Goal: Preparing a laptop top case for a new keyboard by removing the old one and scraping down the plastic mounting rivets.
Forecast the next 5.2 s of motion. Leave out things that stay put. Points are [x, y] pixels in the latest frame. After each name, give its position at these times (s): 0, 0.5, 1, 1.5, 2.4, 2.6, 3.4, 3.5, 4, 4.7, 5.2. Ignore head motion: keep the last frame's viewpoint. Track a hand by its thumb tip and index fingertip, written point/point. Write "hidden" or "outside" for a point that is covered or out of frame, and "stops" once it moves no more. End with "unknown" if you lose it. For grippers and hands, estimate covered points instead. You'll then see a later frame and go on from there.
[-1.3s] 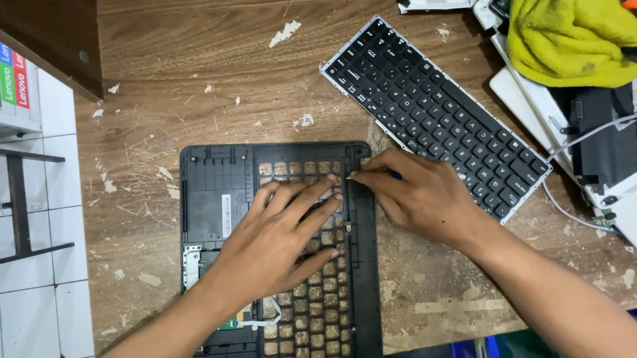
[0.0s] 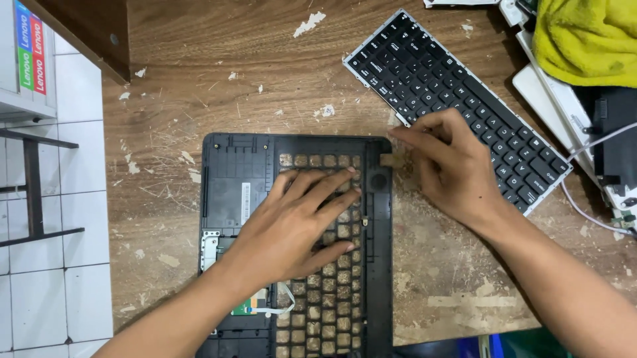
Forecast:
black laptop top case: [296, 268] [294, 262] [291, 256] [292, 255] [291, 259] stops
blue-handled craft knife: [423, 139] [411, 157] [400, 175] [396, 190] [400, 167] [399, 165] [390, 161] [391, 152] stops
left hand: [352, 245]/[356, 195] [356, 245]/[354, 182] [343, 233]/[359, 208] [346, 239]/[359, 218] [342, 218]/[326, 158] [337, 214]/[328, 162] [309, 187]/[304, 147] stops
right hand: [425, 143]/[397, 131] [398, 158]/[398, 163] [384, 181]/[390, 181] [378, 199]/[385, 195] [384, 178]/[380, 164] [385, 177]/[379, 166] [394, 165]/[380, 158] [403, 155]/[378, 144] [377, 162]/[359, 135] [384, 148]/[372, 133] [379, 161]/[360, 136]

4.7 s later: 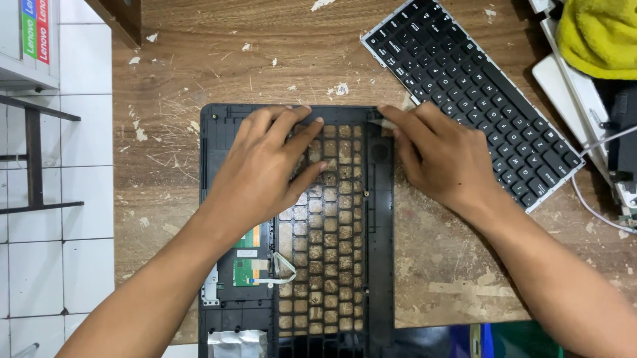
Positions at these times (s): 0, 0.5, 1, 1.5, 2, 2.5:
blue-handled craft knife: [404, 130] [406, 131] [428, 115] [424, 134] [436, 131] [441, 162]
left hand: [323, 167]/[316, 121] [323, 166]/[318, 121] [324, 166]/[319, 120] [326, 159]/[315, 97] [305, 139]/[297, 94] [302, 133]/[296, 87]
right hand: [400, 130]/[389, 113] [392, 143]/[375, 116] [430, 130]/[395, 101] [421, 140]/[422, 150] [412, 136]/[423, 138] [368, 228]/[381, 184]

